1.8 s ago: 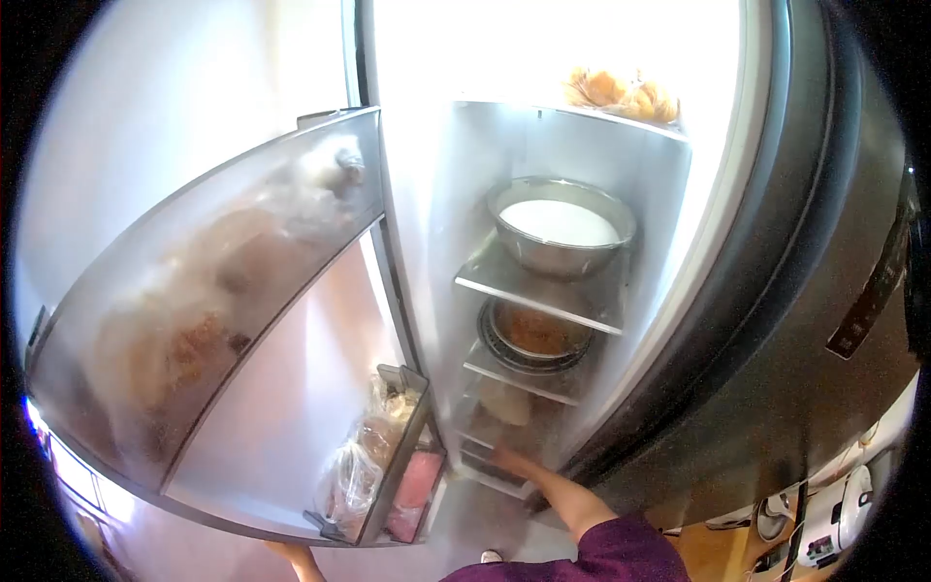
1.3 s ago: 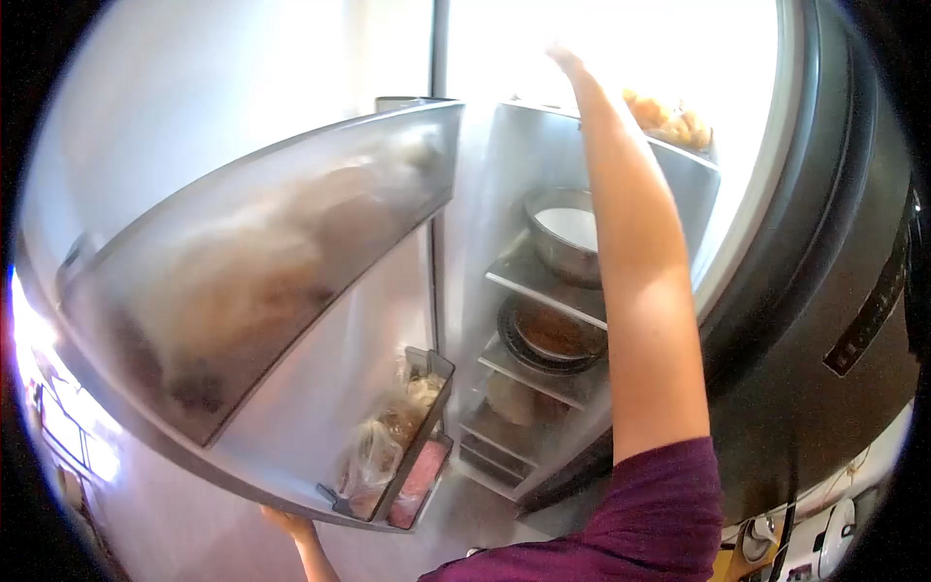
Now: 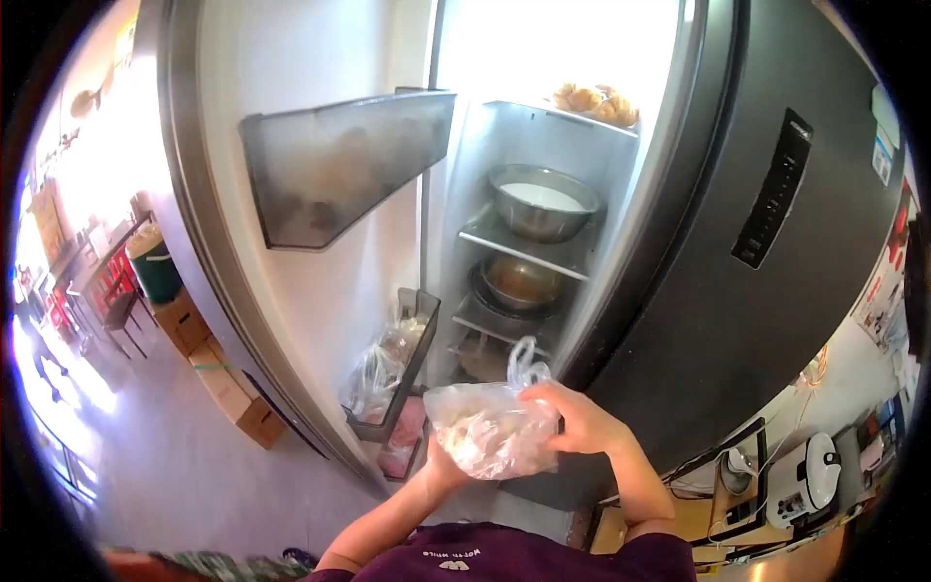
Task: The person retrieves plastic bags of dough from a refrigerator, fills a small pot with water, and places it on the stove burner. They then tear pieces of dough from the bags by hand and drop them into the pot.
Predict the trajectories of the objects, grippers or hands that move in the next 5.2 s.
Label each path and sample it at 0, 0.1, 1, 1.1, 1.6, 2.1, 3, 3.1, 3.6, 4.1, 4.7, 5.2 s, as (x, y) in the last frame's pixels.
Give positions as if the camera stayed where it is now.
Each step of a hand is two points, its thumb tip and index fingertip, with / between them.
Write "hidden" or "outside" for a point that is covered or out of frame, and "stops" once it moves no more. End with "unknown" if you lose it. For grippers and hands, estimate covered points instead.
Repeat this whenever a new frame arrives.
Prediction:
plastic bags of dough pieces: (492, 429) (497, 425) (449, 452) (463, 446) (436, 489) (425, 493) (401, 503) (412, 504) (443, 501) (414, 541) (429, 517) (412, 516)
small white plastic bag: hidden hidden hidden hidden hidden hidden (431, 405) (423, 473) hidden hidden hidden hidden
plastic bag of pale dough: (483, 356) (483, 356) (483, 356) (483, 356) (483, 356) (483, 356) (483, 356) (483, 356) (483, 356) (467, 355) (452, 526) hidden
left hand: (505, 445)/(502, 412) (499, 440)/(502, 406) (456, 458)/(438, 423) (464, 460)/(456, 435) (426, 491)/(426, 483) unknown
right hand: (537, 440)/(522, 396) (547, 451)/(531, 394) (452, 451)/(439, 443) (449, 414)/(429, 402) (554, 85)/(565, 81) unknown

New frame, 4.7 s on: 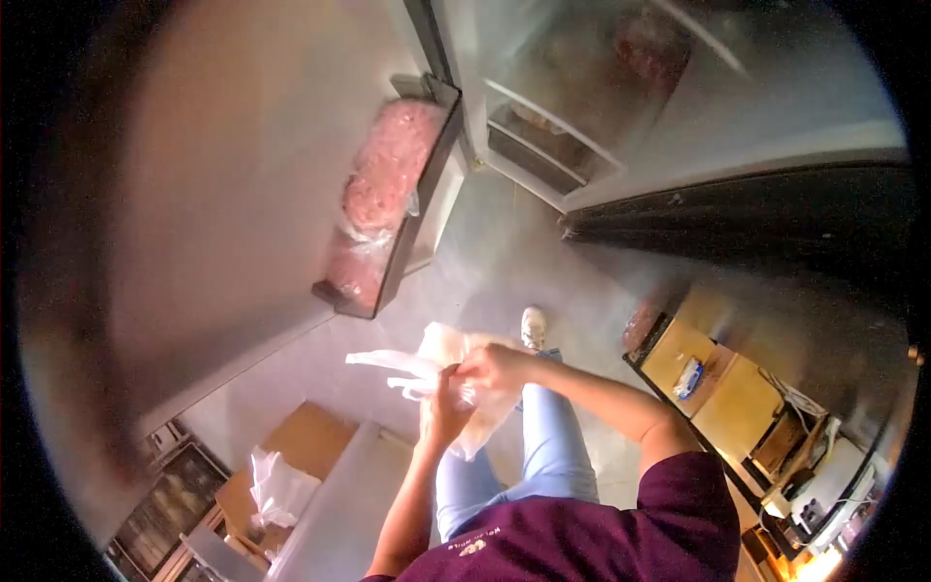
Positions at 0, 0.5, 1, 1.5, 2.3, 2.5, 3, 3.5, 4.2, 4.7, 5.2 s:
refrigerator door with shelves: (247, 204) (247, 204) (247, 204) (247, 204) (247, 204) (247, 204) (148, 63) outside outside hidden hidden
plastic bags of dough pieces: (448, 378) (434, 317) (440, 316) (438, 320) (324, 456) (367, 498) (384, 539) (366, 527) (384, 538) (555, 556) (652, 527)
left hand: (472, 397)/(455, 367) (442, 341)/(431, 328) (441, 343)/(434, 327) (442, 340)/(431, 321) (326, 459)/(310, 454) (366, 500)/(361, 499) (394, 534)/(387, 530) (364, 533)/(359, 532) (387, 543)/(384, 543) (554, 560)/(552, 562) (647, 534)/(656, 527)
right hand: (467, 375)/(458, 367) (539, 137)/(561, 119) (533, 142)/(549, 128) (578, 133)/(595, 127) (352, 532)/(336, 511) (241, 574)/(214, 555) (143, 443)/(145, 418) (203, 480)/(212, 478) (528, 221)/(544, 209) (394, 405)/(394, 384) (477, 567)/(474, 560)

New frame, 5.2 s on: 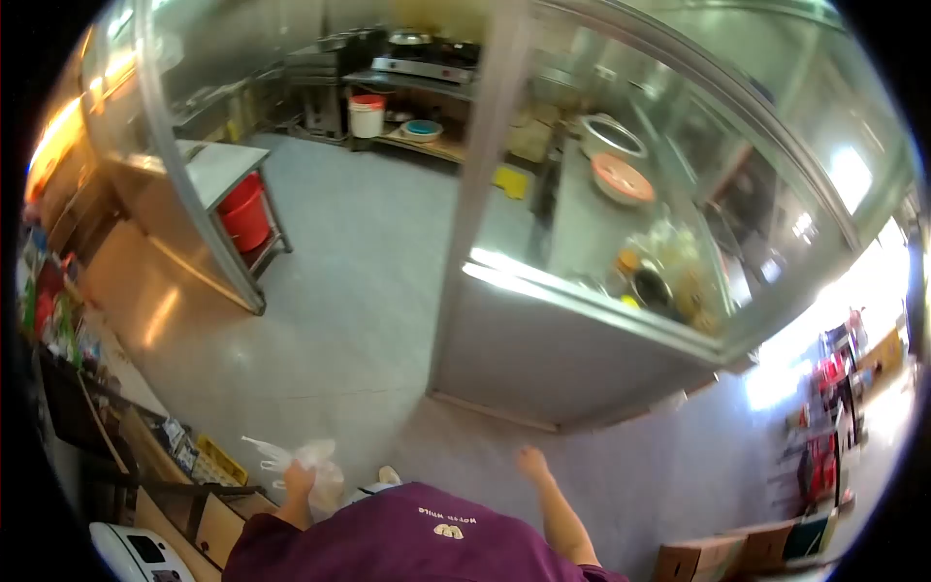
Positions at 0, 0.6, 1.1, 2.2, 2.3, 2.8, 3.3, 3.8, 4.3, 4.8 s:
plastic bags of dough pieces: (311, 473) (299, 429) (257, 313) hidden hidden (390, 160) (398, 132) (463, 78) (473, 86) (473, 83)
left hand: (315, 467)/(301, 462) (288, 420)/(275, 419) (261, 293)/(252, 292) unknown
right hand: (518, 458)/(518, 457) (351, 316)/(355, 318) (434, 290)/(437, 292) (569, 69)/(574, 35) (558, 75)/(562, 39) (531, 149)/(542, 148) (501, 107)/(506, 106) (516, 98)/(520, 99) (495, 86)/(496, 88) (470, 63)/(470, 65)

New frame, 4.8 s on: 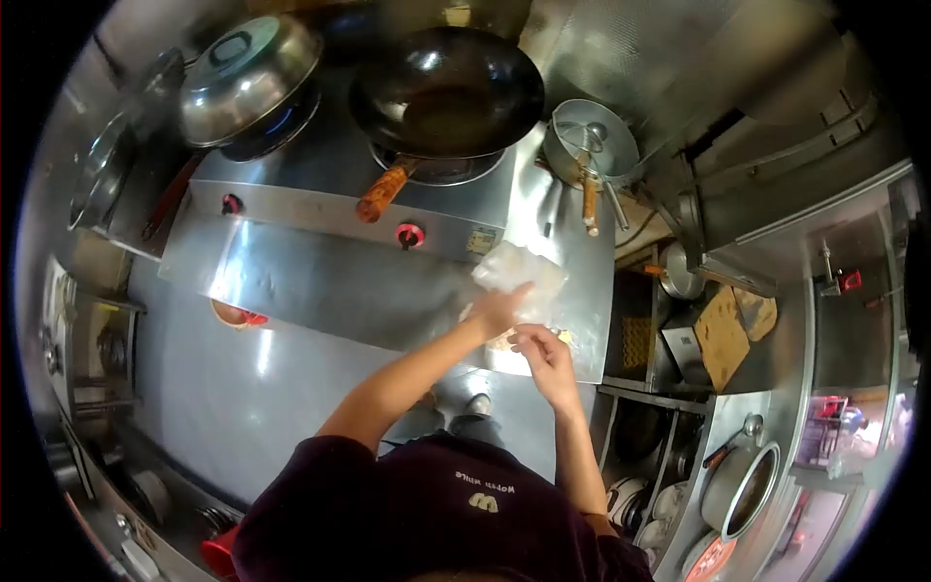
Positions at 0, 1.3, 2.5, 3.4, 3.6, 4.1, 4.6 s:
left hand: (522, 318)/(530, 287) (225, 295)/(245, 293) (339, 476)/(344, 479) (344, 480)/(347, 483) (344, 472)/(349, 476) (320, 322)/(341, 321) (310, 403)/(310, 402)
right hand: (524, 339)/(518, 331) (382, 171)/(383, 175) (400, 348)/(405, 351) (349, 378)/(351, 376) (381, 423)/(379, 420) (432, 258)/(406, 266) (362, 169)/(374, 176)

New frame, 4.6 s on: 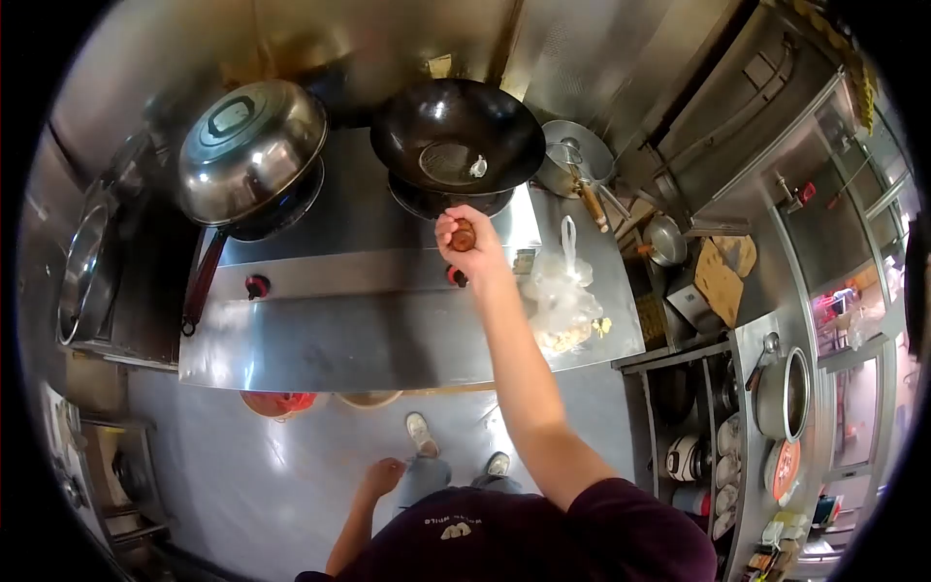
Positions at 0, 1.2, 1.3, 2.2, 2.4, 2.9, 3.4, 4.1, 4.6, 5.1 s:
black wok with wooden handle: (457, 138) (620, 511) (604, 508) (500, 370) (502, 377) (508, 388) stops
metal pot holding ladle and strainer: (573, 157) (573, 157) (573, 157) (573, 157) (573, 157) (573, 157) (576, 157) (584, 131) (580, 145) (568, 167)
small aluminum pot with wooden handle: hidden hidden hidden hidden hidden hidden hidden (606, 173) (660, 257) (722, 310)
left hand: (403, 463)/(399, 463) (433, 523)/(428, 520) (422, 525)/(417, 522) (397, 480)/(394, 482) (400, 478)/(396, 481) (551, 420)/(544, 426) (610, 208)/(601, 214) (620, 184)/(616, 186) (619, 203)/(616, 205) (608, 213)/(603, 214)
right hand: (451, 210)/(461, 216) outside outside/(567, 577) (493, 425)/(489, 419) (495, 417)/(486, 421) (557, 474)/(554, 475) (675, 370)/(669, 375) (595, 210)/(591, 212) (692, 328)/(684, 327) (737, 388)/(729, 380)

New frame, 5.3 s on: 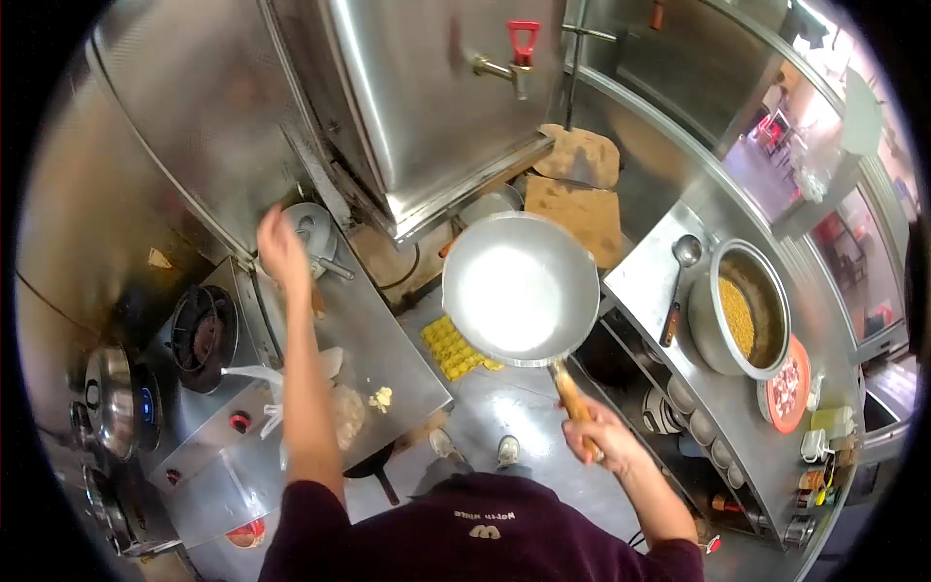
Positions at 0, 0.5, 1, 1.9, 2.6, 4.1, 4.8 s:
small aluminum pot with wooden handle: (519, 288) (553, 213) (546, 208) (444, 356) outside hidden hidden
red water boiler tap handle: (522, 39) (544, 38) (559, 70) (527, 56) hidden hidden hidden
left hand: (289, 227)/(283, 218) (545, 53)/(539, 33) (553, 77)/(550, 66) (321, 477)/(315, 468) outside unknown
right hand: (568, 428)/(560, 409) (578, 329)/(576, 320) (585, 318)/(576, 308) (570, 432)/(549, 418) outside unknown

